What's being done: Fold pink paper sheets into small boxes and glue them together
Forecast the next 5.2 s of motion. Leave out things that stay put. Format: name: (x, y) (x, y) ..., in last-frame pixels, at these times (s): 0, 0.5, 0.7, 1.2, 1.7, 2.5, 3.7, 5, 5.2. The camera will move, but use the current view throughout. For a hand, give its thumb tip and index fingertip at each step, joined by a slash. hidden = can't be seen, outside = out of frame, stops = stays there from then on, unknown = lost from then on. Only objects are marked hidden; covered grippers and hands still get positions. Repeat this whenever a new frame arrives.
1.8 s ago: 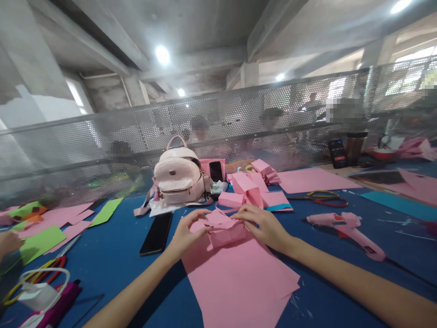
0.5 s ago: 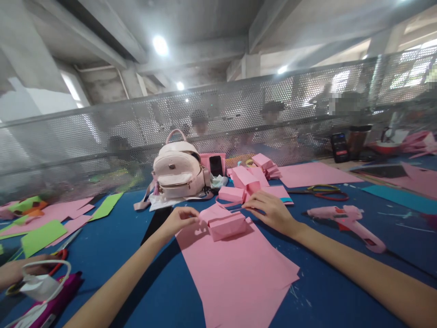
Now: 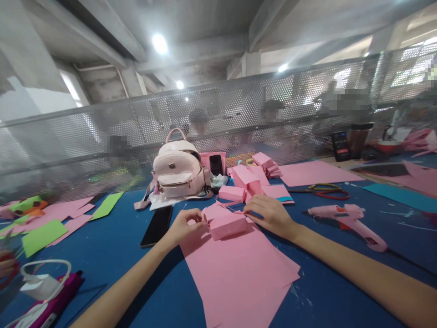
left hand: (207, 223)/(205, 224) (205, 221)/(206, 225) (209, 220)/(208, 224) (206, 221)/(209, 223) (206, 221)/(208, 223) (208, 221)/(208, 223) (211, 216)/(208, 214) stops

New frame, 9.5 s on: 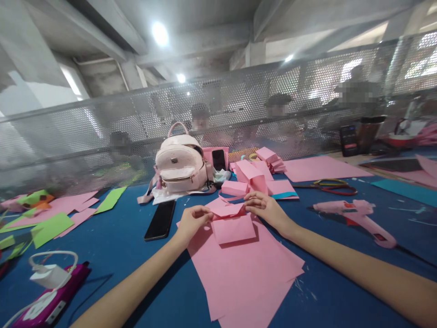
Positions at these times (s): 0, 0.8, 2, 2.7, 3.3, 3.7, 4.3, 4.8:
right hand: (245, 208)/(246, 201) (243, 209)/(246, 206) stops

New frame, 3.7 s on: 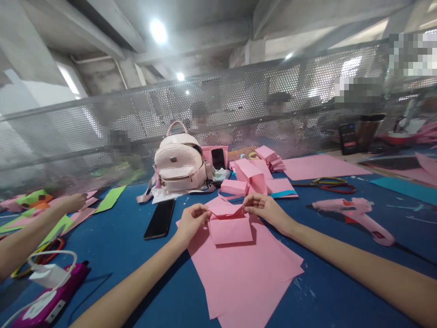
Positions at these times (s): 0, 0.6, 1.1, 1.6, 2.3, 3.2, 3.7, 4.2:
right hand: (242, 209)/(245, 206) (243, 210)/(245, 206) (242, 211)/(245, 208) (241, 211)/(246, 209) (242, 212)/(243, 212) (244, 212)/(241, 212) (242, 213)/(241, 216) (244, 212)/(240, 218)

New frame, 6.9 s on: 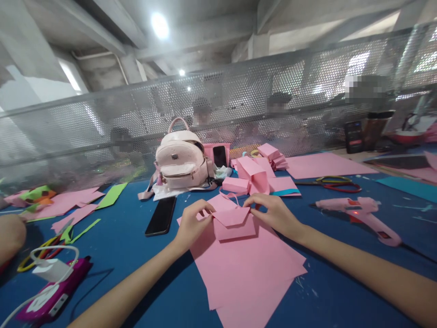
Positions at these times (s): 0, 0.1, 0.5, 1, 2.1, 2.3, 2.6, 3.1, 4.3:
pink folded paper box with lid flap: (232, 221) (231, 220) (235, 223) (233, 214) (234, 219) (233, 229) (234, 231) (234, 230) (230, 237)
left hand: (212, 213)/(215, 215) (211, 215)/(217, 218) (217, 226)/(218, 233) (217, 219)/(218, 227) (214, 217)/(217, 219) (214, 214)/(213, 213) (213, 217)/(207, 222) (217, 216)/(220, 212) (218, 226)/(224, 218)
right hand: (251, 207)/(245, 209) (251, 209)/(247, 212) (262, 225)/(251, 230) (254, 207)/(250, 209) (251, 210)/(250, 211) (248, 208)/(252, 208) (249, 209)/(250, 214) (245, 210)/(241, 208) (243, 212)/(242, 221)

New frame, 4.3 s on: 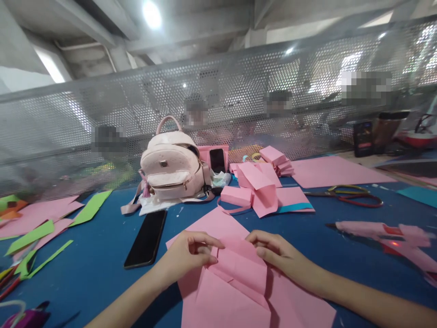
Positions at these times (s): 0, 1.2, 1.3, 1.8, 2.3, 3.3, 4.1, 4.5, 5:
pink folded paper box with lid flap: (234, 281) (237, 298) (237, 298) (240, 293) (228, 251) (234, 243) (244, 272) (248, 289) (251, 282)
left hand: (216, 261)/(224, 249) (217, 261)/(212, 239) (217, 258)/(212, 239) (224, 264)/(212, 231) (201, 219)/(216, 226) (226, 256)/(207, 214) (225, 258)/(221, 238) (228, 284)/(241, 263) (248, 293)/(257, 291)
right hand: (251, 246)/(247, 253) (236, 262)/(248, 256) (237, 262)/(249, 260) (225, 256)/(215, 249) (224, 222)/(218, 216) (249, 233)/(251, 229) (268, 272)/(270, 272) (268, 278)/(261, 280) (270, 291)/(257, 277)

